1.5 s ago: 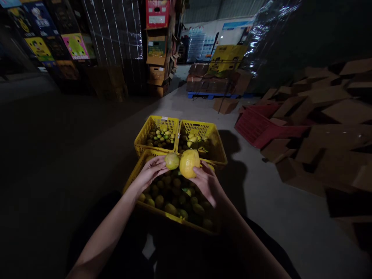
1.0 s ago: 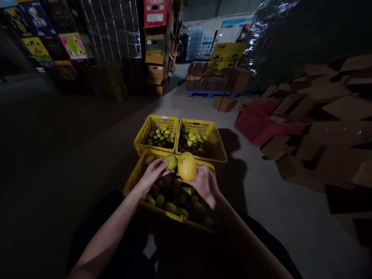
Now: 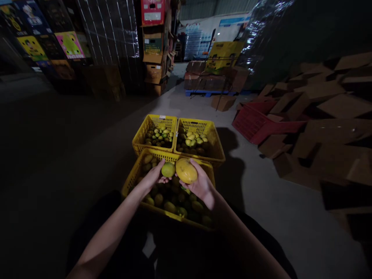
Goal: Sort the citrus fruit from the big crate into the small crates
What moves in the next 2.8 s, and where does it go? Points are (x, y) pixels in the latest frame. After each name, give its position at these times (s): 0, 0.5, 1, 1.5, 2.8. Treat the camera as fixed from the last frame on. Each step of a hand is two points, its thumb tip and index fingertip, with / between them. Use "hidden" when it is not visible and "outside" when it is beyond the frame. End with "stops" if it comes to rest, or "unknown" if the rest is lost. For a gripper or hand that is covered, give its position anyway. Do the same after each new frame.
small green citrus fruit: (168, 170) (169, 162) (168, 158) (167, 166) (167, 164)
large golden-yellow citrus fruit: (186, 170) (186, 163) (185, 162) (182, 170) (185, 168)
left hand: (166, 158)/(173, 173) (173, 170)/(165, 158) (162, 158)/(163, 152) (167, 160)/(169, 158) (171, 173)/(167, 158)
right hand: (189, 159)/(181, 165) (179, 170)/(189, 154) (185, 167)/(190, 155) (183, 165)/(178, 163) (178, 173)/(188, 158)

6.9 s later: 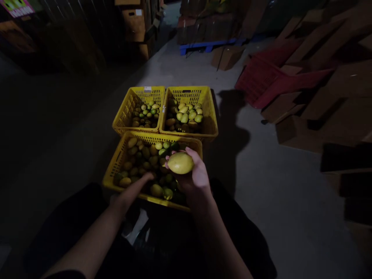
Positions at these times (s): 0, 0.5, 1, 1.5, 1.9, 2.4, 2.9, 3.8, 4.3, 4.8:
large pale yellow lemon: (180, 163) (168, 159) (152, 173) (156, 170) (149, 157) (146, 144) (150, 140) (155, 150) (161, 150) (160, 153)
small bright yellow lemon: hidden hidden (130, 172) (128, 167) (125, 151) (127, 147) (125, 144) (139, 143) (135, 145) (131, 146)
right hand: (186, 147)/(182, 150) (172, 153)/(173, 151) (141, 181)/(156, 163) (145, 180)/(160, 161) (140, 165)/(155, 143) (148, 143)/(152, 131) (148, 147)/(158, 127) (161, 134)/(150, 146) (164, 138)/(164, 137) (162, 137)/(161, 140)

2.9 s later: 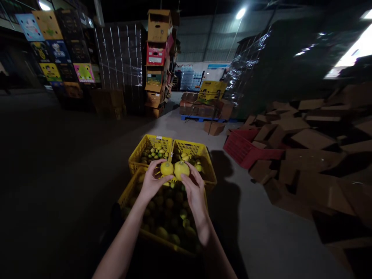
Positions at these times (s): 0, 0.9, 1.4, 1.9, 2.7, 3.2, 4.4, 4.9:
large pale yellow lemon: (181, 170) (182, 178) (185, 179) (183, 182) (182, 184) (177, 178) (179, 183) (178, 177)
small bright yellow lemon: (167, 169) (168, 173) (164, 174) (161, 174) (159, 177) (154, 173) (160, 176) (158, 173)
left hand: (173, 177)/(167, 161) (164, 166)/(169, 170) (162, 166)/(167, 168) (159, 165)/(166, 168) (161, 167)/(165, 167) (153, 169)/(159, 164) (158, 167)/(166, 170) (156, 165)/(165, 169)
right hand: (182, 173)/(185, 163) (188, 168)/(177, 175) (189, 171)/(187, 171) (186, 171)/(184, 173) (186, 170)/(180, 173) (182, 171)/(175, 172) (184, 168)/(175, 174) (183, 167)/(174, 170)

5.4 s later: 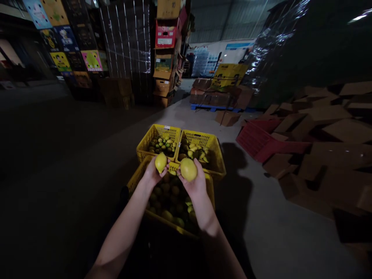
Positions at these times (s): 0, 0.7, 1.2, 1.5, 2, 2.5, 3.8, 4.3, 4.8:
large pale yellow lemon: (188, 169) (194, 172) (171, 198) hidden hidden hidden hidden hidden hidden
left hand: (160, 156)/(167, 157) (155, 160)/(154, 161) (152, 166)/(150, 167) (145, 165)/(143, 166) (148, 167)/(145, 168) (156, 172)/(151, 172) unknown
right hand: (192, 159)/(186, 160) (197, 164)/(191, 162) (174, 185)/(169, 190) unknown

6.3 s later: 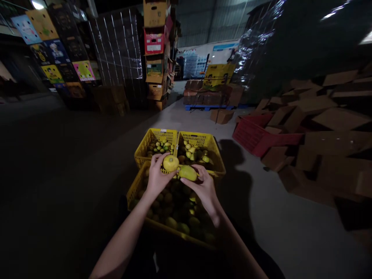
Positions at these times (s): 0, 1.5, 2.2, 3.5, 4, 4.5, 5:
yellow-green citrus fruit: (188, 174) (191, 168) (189, 174) hidden (162, 162) (161, 166) (161, 167)
plump yellow lemon: (171, 164) (175, 168) hidden (171, 176) (182, 166) (177, 170) (176, 168)
right hand: (182, 178)/(190, 167) (186, 173)/(193, 162) (193, 165)/(187, 173) (165, 182)/(171, 164) (176, 171)/(182, 159) (172, 175)/(179, 163) (172, 171)/(180, 160)

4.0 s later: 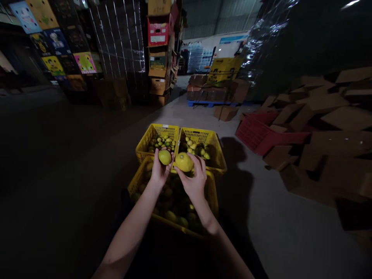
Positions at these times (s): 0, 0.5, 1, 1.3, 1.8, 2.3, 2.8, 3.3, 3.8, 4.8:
yellow-green citrus fruit: (164, 157) (163, 161) (163, 162) (167, 163) (167, 162) (173, 158) (168, 156) (170, 163) (169, 200) hidden
plump yellow lemon: (184, 162) (179, 165) (178, 164) (182, 167) (186, 168) (189, 159) (189, 161) (195, 172) (215, 180) hidden
left hand: (159, 148)/(166, 149) (155, 149)/(170, 153) (158, 154)/(169, 153) (163, 158)/(169, 157) (162, 157)/(172, 159) (179, 164)/(169, 152) (162, 152)/(170, 150) (168, 156)/(176, 158) (178, 193)/(178, 192) (161, 191)/(158, 187)
right hand: (178, 166)/(185, 154) (174, 170)/(181, 159) (174, 166)/(182, 156) (184, 161)/(185, 160) (192, 160)/(187, 161) (182, 164)/(197, 154) (198, 161)/(193, 158) (199, 162)/(193, 162) (217, 176)/(213, 170) unknown

